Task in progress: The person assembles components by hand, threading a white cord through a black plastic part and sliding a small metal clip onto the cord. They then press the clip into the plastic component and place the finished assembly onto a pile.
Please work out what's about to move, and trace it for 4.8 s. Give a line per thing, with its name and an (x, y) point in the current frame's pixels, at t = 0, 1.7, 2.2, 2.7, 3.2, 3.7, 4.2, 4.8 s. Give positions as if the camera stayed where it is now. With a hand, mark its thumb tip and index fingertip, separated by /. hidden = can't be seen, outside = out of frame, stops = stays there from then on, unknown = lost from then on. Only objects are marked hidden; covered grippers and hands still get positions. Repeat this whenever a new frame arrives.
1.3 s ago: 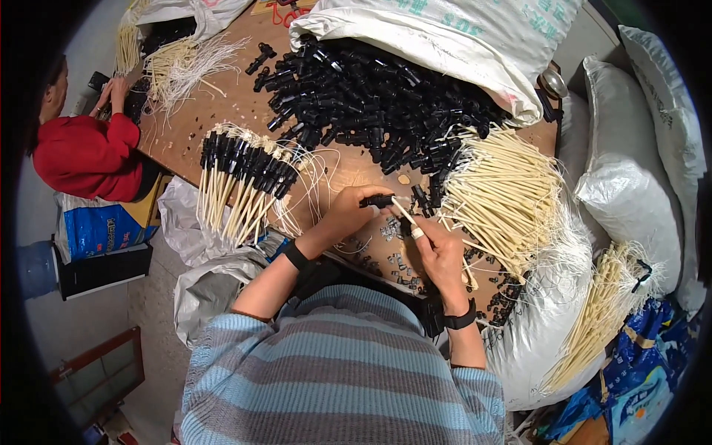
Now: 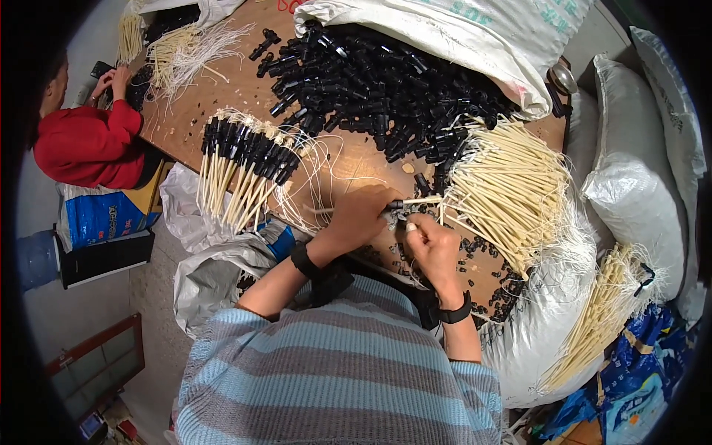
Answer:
black plastic tube fitting: (392, 207) (384, 237) (395, 238) (406, 239) (407, 228) (405, 211) (413, 227) (400, 219)
cream rod with white cord: (389, 205) hidden hidden (378, 236) (389, 223) (379, 213) (389, 229) hidden
left hand: (380, 215)/(395, 201) (376, 242)/(396, 220) (382, 239)/(388, 234) (378, 199)/(394, 194) (385, 200)/(396, 196) (408, 219)/(413, 204) (401, 228)/(417, 212) (381, 230)/(391, 213)
right hand: (408, 227)/(408, 220) (395, 243)/(394, 234) (399, 242)/(397, 231) (420, 237)/(416, 234) (421, 229)/(419, 226) (413, 217)/(410, 213) (431, 226)/(427, 220) (398, 221)/(407, 213)

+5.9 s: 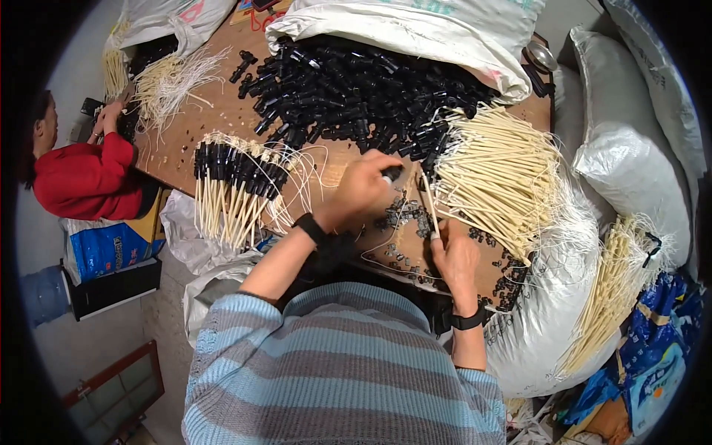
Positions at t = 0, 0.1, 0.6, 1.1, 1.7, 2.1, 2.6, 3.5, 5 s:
black plastic tube fitting: (392, 172) (373, 165) (363, 195) (368, 201) (374, 207) (384, 214) (382, 220) (400, 236) hidden
cream rod with white cord: (431, 208) (423, 205) (401, 218) (368, 224) (368, 209) (328, 212) (327, 207) (371, 240) (362, 223)
left hand: (385, 178)/(398, 164) (368, 175)/(376, 162) (361, 201)/(380, 187) (391, 228)/(407, 214) (374, 216)/(380, 202) (366, 219)/(387, 205) (378, 218)/(392, 207) (388, 223)/(402, 206) (416, 235)/(430, 230)
right hand: (435, 236)/(439, 232) (435, 230)/(433, 220) (426, 239)/(414, 220) (415, 224)/(411, 201) (391, 226)/(392, 221) (399, 219)/(398, 215) (400, 225)/(398, 218) (415, 226)/(414, 220) (416, 227)/(411, 220)

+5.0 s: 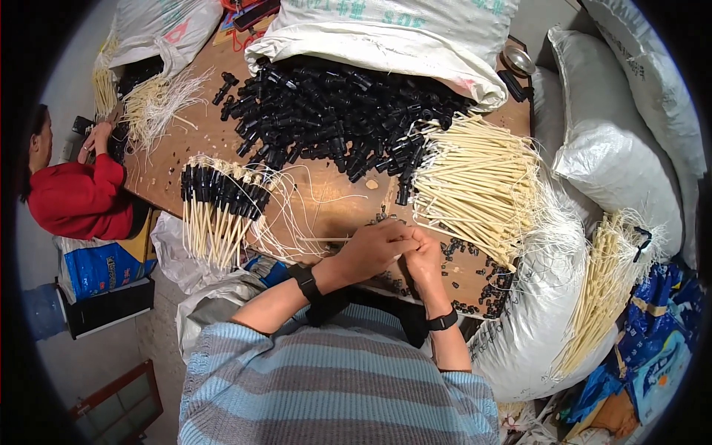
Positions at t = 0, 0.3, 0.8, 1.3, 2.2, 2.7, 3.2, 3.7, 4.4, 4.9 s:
black plastic tube fitting: hidden (392, 228) (388, 233) (378, 233) (376, 230) (383, 237) (375, 237) (281, 195) hidden hidden
cream rod with white cord: (345, 239) (331, 229) (327, 219) (316, 243) (313, 251) (313, 247) (312, 243) hidden hidden hidden
cream rod with white cord: hidden hidden hidden hidden hidden hidden hidden hidden (454, 238) (397, 216)
left hand: (398, 249)/(411, 243) (379, 237)/(393, 226) (375, 233)/(387, 217) (369, 242)/(378, 221) (367, 232)/(375, 222) (373, 245)/(388, 224) (371, 246)/(379, 231) (276, 202)/(276, 190) (360, 180)/(369, 163) (335, 198)/(349, 178)
right hand: (399, 240)/(393, 234) (400, 234)/(400, 229) (405, 238)/(402, 230) (400, 247)/(390, 228) (390, 237)/(387, 228) (404, 232)/(406, 232) (398, 249)/(391, 235) (376, 218)/(382, 195) (473, 243)/(473, 237) (412, 236)/(411, 225)

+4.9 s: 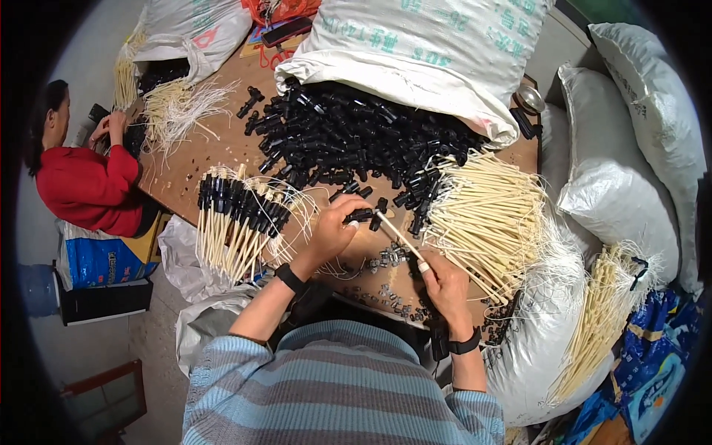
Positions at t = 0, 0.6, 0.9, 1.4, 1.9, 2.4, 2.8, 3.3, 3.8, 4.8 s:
black plastic tube fitting: (358, 216) (355, 225) (353, 229) (375, 250) (379, 256) (382, 262) (378, 263) (391, 280) (390, 275) (387, 264)
cream rod with white cord: (409, 245) (387, 259) (348, 233) (352, 251) (353, 253) (328, 251) (329, 257) (370, 277) (340, 263) (329, 261)
left hand: (352, 223)/(367, 205) (377, 256)/(390, 252) (361, 240)/(360, 237) (361, 257)/(378, 244) (364, 262)/(384, 249) (367, 264)/(384, 255) (373, 270)/(390, 258) (373, 253)/(384, 246) (391, 265)/(405, 254) (378, 273)/(393, 258)
right hand: (423, 264)/(423, 253) (420, 272)/(421, 243) (423, 278)/(421, 271) (399, 266)/(398, 260) (398, 267)/(396, 261) (396, 272)/(396, 267) (392, 271)/(393, 264) (404, 276)/(401, 274) (398, 265)/(391, 263) (408, 270)/(404, 258)

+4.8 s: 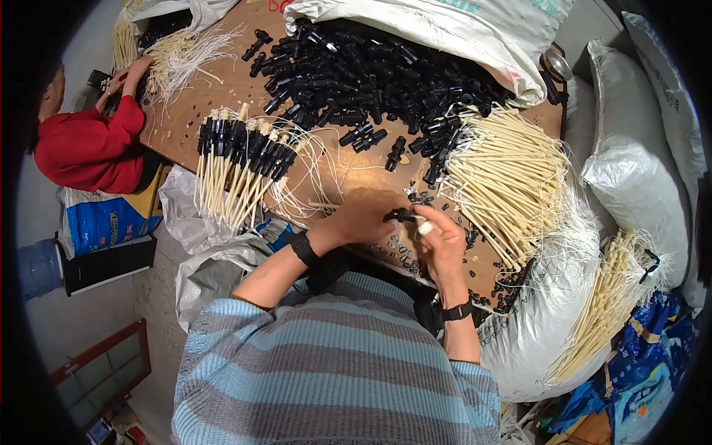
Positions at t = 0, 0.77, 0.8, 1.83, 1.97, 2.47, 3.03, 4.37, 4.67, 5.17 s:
black plastic tube fitting: (399, 215) (283, 154) (285, 154) hidden hidden hidden hidden hidden hidden hidden
cream rod with white cord: (337, 208) (266, 189) (266, 189) hidden hidden hidden hidden hidden hidden hidden
black plastic tube fitting: (395, 152) (395, 152) (395, 152) (385, 171) (386, 179) (386, 193) (387, 194) (384, 217) (407, 229) (406, 222)
cream rod with white cord: hidden hidden hidden (445, 204) (431, 207) (427, 212) (385, 196) hidden (384, 233) (343, 229)
left hand: (389, 224)/(407, 209) (292, 163)/(286, 147) (285, 161)/(276, 141) (374, 182)/(395, 160) (376, 188)/(399, 168) (384, 194)/(398, 188) (390, 206)/(397, 195) (384, 215)/(394, 213) (397, 190)/(411, 183) (406, 222)/(428, 219)
right hand: (422, 223)/(418, 210) (400, 209)/(404, 189) (390, 218)/(393, 197) (460, 220)/(460, 211) (440, 216)/(438, 202) (450, 226)/(457, 207) (388, 229)/(397, 215) (404, 224)/(402, 216) (424, 226)/(419, 221) (419, 217)/(414, 214)

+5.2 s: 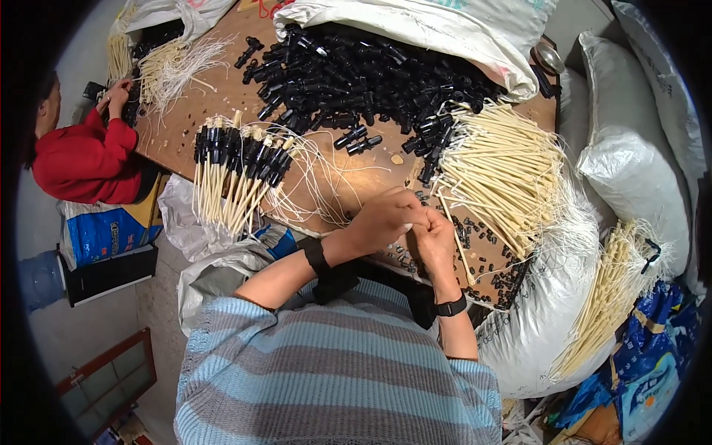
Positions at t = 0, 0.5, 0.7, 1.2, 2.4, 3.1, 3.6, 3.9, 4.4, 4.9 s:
black plastic tube fitting: (401, 220) (401, 212) (399, 212) (416, 221) (248, 148) hidden hidden hidden hidden hidden
cream rod with white cord: (339, 230) (342, 224) (343, 221) (345, 214) (235, 187) hidden hidden hidden hidden hidden
black plastic tube fitting: (364, 145) (364, 145) (364, 145) (364, 145) (364, 145) (366, 144) (371, 163) (377, 177) (379, 187) (380, 197)
cream rod with white cord: (456, 238) (456, 238) (456, 238) (456, 238) (456, 238) (427, 193) (411, 198) (409, 208) (365, 211) (372, 199)
left hand: (401, 221)/(423, 217) (394, 212)/(406, 202) (393, 213)/(402, 203) (399, 227)/(415, 211) (250, 156)/(239, 132) (360, 155)/(376, 152) (359, 166)/(370, 150) (374, 186)/(385, 172) (391, 217)/(406, 209) (375, 208)/(387, 194)
right hand: (414, 215)/(409, 213) (411, 215)/(411, 211) (410, 218)/(410, 212) (442, 217)/(436, 207) (380, 205)/(383, 182) (438, 220)/(443, 212) (428, 226)/(422, 214) (425, 226)/(420, 212) (414, 221)/(419, 210) (398, 223)/(399, 212)

